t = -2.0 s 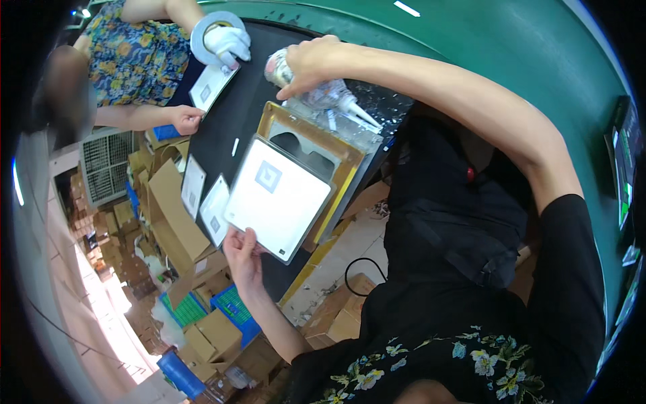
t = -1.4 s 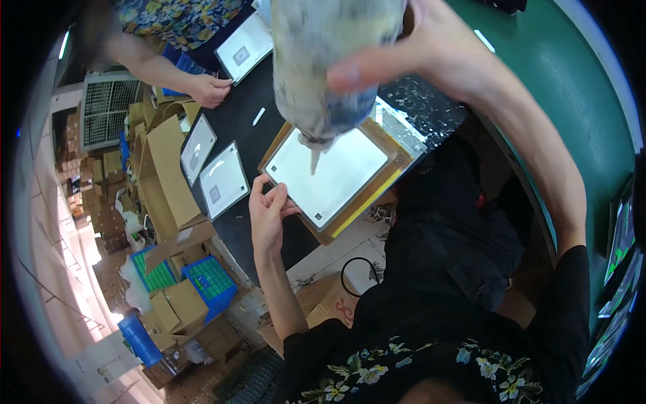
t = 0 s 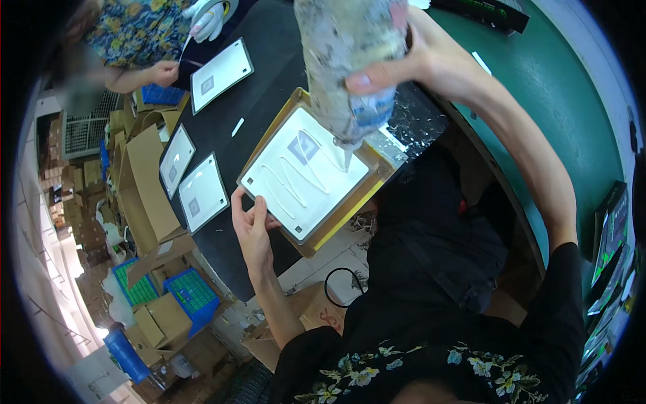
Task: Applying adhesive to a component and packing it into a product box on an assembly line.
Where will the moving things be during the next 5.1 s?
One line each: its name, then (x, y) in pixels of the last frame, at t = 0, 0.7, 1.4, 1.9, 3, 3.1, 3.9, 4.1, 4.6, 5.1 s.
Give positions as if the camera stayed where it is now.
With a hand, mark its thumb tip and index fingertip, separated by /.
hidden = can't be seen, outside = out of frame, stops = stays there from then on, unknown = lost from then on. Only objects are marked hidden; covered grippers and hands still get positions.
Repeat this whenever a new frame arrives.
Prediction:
glue bottle wrapped in stained tape: (351, 66) (370, 83) (370, 83) (370, 83) (370, 83) (370, 83) (370, 83) (370, 83) (370, 83) (351, 72)
white plastic insert tray: (304, 174) (279, 193) (526, 140) (530, 120) hidden hidden hidden hidden hidden hidden
white plastic insert tray: (221, 74) (221, 74) (221, 74) (221, 74) (221, 74) (221, 74) (221, 74) (221, 74) (221, 74) (231, 131)
black and green mouse box: (479, 14) (479, 14) (575, 125) (581, 131) (608, 150) (604, 151) (562, 154) (572, 156) (582, 191) (613, 232)
left hand: (261, 195)/(254, 182) (241, 240)/(217, 212) (496, 134)/(484, 102) (511, 112)/(495, 85) (598, 136)/(598, 122) (602, 154)/(608, 140) (573, 192)/(592, 176) (561, 188)/(576, 167) (516, 261)/(529, 242) (246, 104)/(252, 95)
right hand: (346, 84)/(312, 11) outside (587, 121)/(591, 109) (594, 127)/(599, 113) (622, 139)/(618, 120) unknown

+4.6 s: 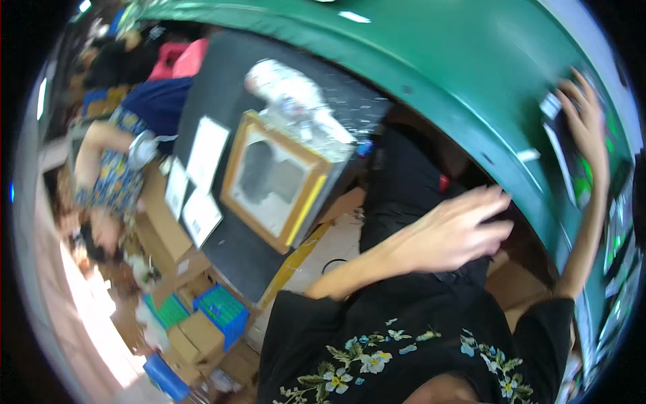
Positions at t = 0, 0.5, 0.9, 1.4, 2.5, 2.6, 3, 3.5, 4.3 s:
glue bottle wrapped in stained tape: (291, 97) (282, 90) (307, 82) (205, 111) (242, 81) (242, 79) (285, 59) (300, 81) (300, 81)
white plastic insert tray: (207, 151) (214, 158) (186, 167) (279, 180) (282, 177) (280, 180) (279, 176) (278, 182) (459, 80)
black and green mouse box: (572, 146) (625, 209) stops
black and green mouse box: outside outside outside outside outside outside outside outside (558, 74)
left hand: (492, 240)/(504, 217) (221, 133)/(224, 124) (146, 168)/(147, 172) (237, 201)/(241, 197) (243, 200)/(246, 194) (243, 201)/(246, 195) (241, 211)/(236, 203) (245, 228)/(223, 210) (415, 56)/(406, 47)
right hand: (568, 97)/(570, 84) (294, 103)/(310, 71) (288, 89)/(309, 76) (215, 119)/(201, 68) (244, 105)/(230, 72) (244, 101)/(230, 66) (256, 77)/(270, 51) outside (548, 57)/(555, 37)

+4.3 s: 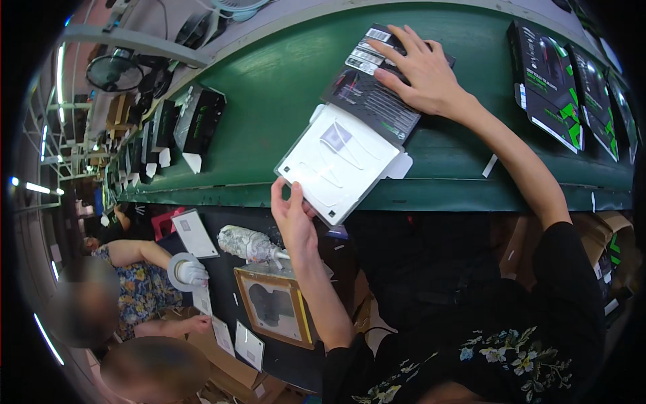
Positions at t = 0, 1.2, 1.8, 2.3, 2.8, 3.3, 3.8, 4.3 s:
glue bottle wrapped in stained tape: (248, 244) (248, 244) (248, 244) (248, 244) (248, 244) (250, 228) (191, 280) (233, 309)
white plastic insert tray: (249, 345) (249, 345) (249, 345) (249, 345) (244, 343) (233, 358) (277, 302) (291, 310)
black and green mouse box: (389, 86) (399, 109) (402, 120) (450, 85) (551, 80) stops
left hand: (294, 181)/(288, 175) (411, 171)/(413, 152) (518, 222)/(530, 208) (445, 159)/(447, 134) (255, 332)/(254, 318) (218, 369)/(220, 372) (263, 324)/(270, 328) (272, 328)/(274, 327)
right hand: (377, 74)/(371, 43) (389, 9)/(390, 43) (353, 132)/(340, 104) (397, 101)/(389, 76) (385, 70)/(370, 54) (242, 239)/(248, 211) (186, 248)/(164, 224) (245, 319)/(222, 298)

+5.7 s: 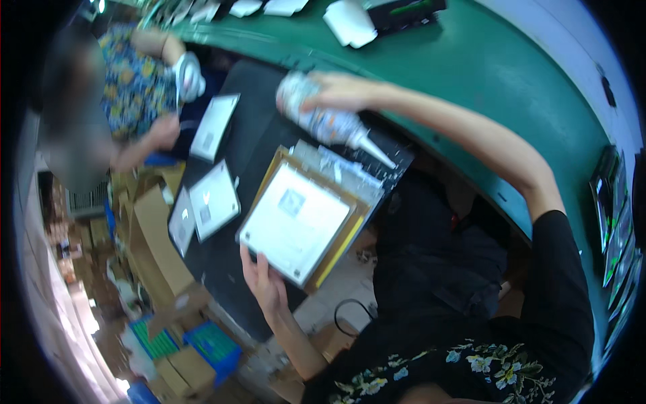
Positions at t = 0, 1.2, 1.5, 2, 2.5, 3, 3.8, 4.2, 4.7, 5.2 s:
glue bottle wrapped in stained tape: (325, 114) (335, 129) stops
white plastic insert tray: (294, 222) (537, 147) (550, 141) (568, 138) (581, 135) hidden hidden hidden hidden hidden
black and green mouse box: (402, 13) (569, 116) (571, 118) (586, 115) (576, 157) (572, 152) (600, 186) stops
left hand: (259, 257)/(245, 238) (472, 146)/(460, 123) (502, 140)/(487, 119) (560, 149)/(561, 132) (570, 182)/(584, 161) (564, 184)/(575, 158) (372, 203)/(360, 197) (373, 200)/(356, 199) (356, 192)/(352, 199) (355, 189)/(351, 199)
right hand: (297, 113)/(306, 86) (559, 100)/(560, 86) (566, 102)/(568, 85) (601, 97)/(588, 84) (605, 110)/(584, 101) (561, 127)/(559, 102) (505, 143)/(502, 122) (499, 147)/(498, 123) (494, 148)/(495, 123) (491, 151)/(489, 128)

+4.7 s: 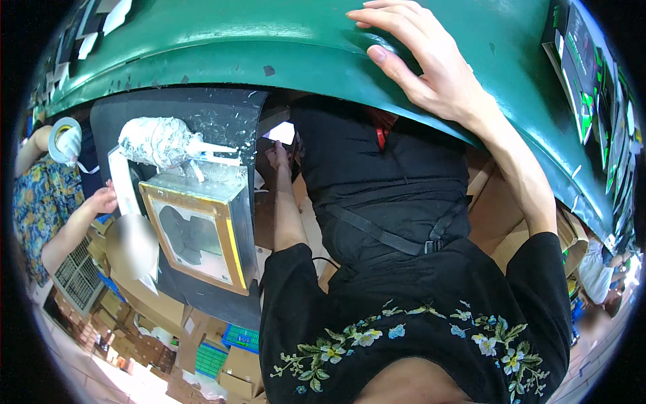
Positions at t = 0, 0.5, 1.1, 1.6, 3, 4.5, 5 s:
glue bottle wrapped in stained tape: (165, 142) (165, 142) (165, 142) (165, 142) (79, 218) (91, 208) (147, 140)
white plastic insert tray: (123, 182) (123, 182) (123, 182) (124, 193) (195, 238) (194, 243) (194, 236)
left hand: (276, 138)/(276, 147) (273, 136)/(276, 146) (310, 225)/(310, 219) (117, 161)/(116, 149) (188, 270)/(190, 261) (186, 269)/(187, 261) (190, 270)/(182, 258)
right hand: (371, 51)/(356, 12) (374, 55)/(354, 22) (387, 61)/(373, 36) (378, 66)/(366, 39) (73, 205)/(87, 165) (117, 192)/(88, 157) (139, 144)/(145, 105)

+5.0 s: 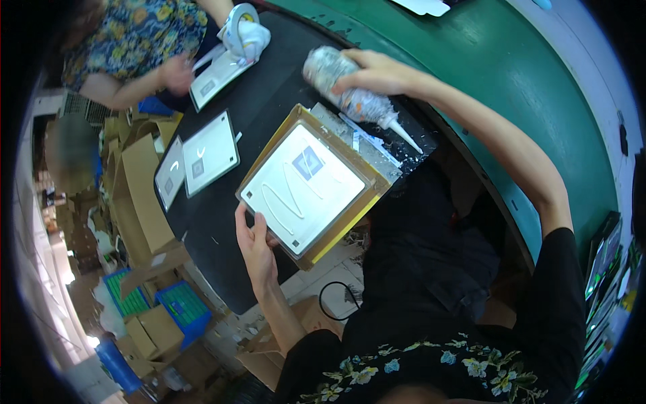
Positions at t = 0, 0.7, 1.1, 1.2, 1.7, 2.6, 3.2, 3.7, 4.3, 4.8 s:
glue bottle wrapped in stained tape: (351, 91) (356, 107) (356, 107) (356, 107) (356, 107) (356, 107) (356, 107) (356, 107) (356, 107) (340, 101)
white plastic insert tray: (302, 189) (343, 170) (495, 148) (497, 134) (512, 130) (553, 138) (578, 145) hidden hidden hidden
white plastic insert tray: (219, 78) (219, 78) (219, 78) (219, 78) (219, 78) (219, 78) (219, 78) (219, 78) (266, 97) (221, 104)
black and green mouse box: hidden (506, 32) (572, 143) (576, 147) (583, 156) (589, 164) (572, 170) (575, 166) (602, 232) (606, 234)
left hand: (257, 214)/(252, 199) (279, 215)/(256, 183) (456, 132)/(446, 108) (460, 112)/(451, 90) (488, 104)/(481, 88) (519, 182)/(525, 172) (563, 195)/(581, 175) (570, 178)/(573, 149) (281, 73)/(305, 52) (190, 102)/(182, 101)
right hand: (333, 86)/(339, 65) (484, 51)/(489, 32) (565, 124)/(575, 112) (565, 125)/(573, 111) (573, 126)/(577, 117) unknown

